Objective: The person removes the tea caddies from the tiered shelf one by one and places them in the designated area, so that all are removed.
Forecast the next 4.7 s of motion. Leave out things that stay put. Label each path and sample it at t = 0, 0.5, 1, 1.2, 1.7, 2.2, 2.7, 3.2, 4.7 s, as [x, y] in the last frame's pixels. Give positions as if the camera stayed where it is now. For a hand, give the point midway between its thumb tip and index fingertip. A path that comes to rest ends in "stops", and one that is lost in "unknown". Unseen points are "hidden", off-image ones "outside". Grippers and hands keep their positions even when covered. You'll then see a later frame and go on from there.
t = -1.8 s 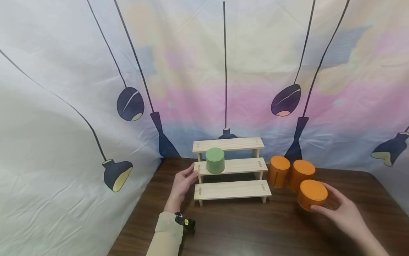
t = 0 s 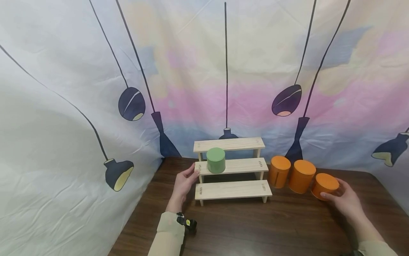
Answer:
right hand: [327, 184] [326, 184] [326, 184] [326, 183] [337, 184] [345, 173] [273, 168] [233, 171] [214, 159]

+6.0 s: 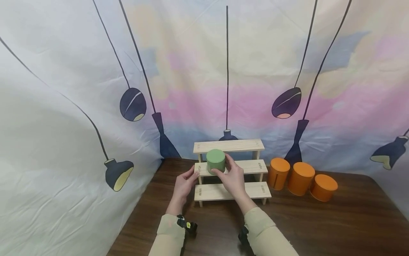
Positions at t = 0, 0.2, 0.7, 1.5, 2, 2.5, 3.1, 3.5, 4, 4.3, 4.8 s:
green tea caddy: [216, 161] [216, 162] [228, 166] [248, 175] [271, 186] [297, 199] [329, 200] [350, 201] [361, 200] [356, 198] [351, 195]
right hand: [213, 162] [213, 162] [227, 165] [249, 174] [272, 185] [301, 198] unknown

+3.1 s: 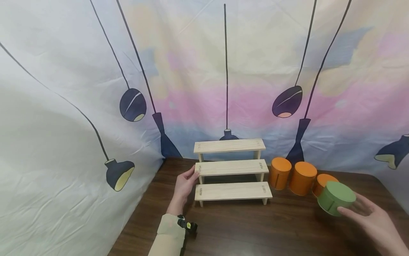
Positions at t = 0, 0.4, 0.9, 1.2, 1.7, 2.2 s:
green tea caddy: [332, 200] [353, 201] [366, 200] [360, 198] [355, 196] [353, 195]

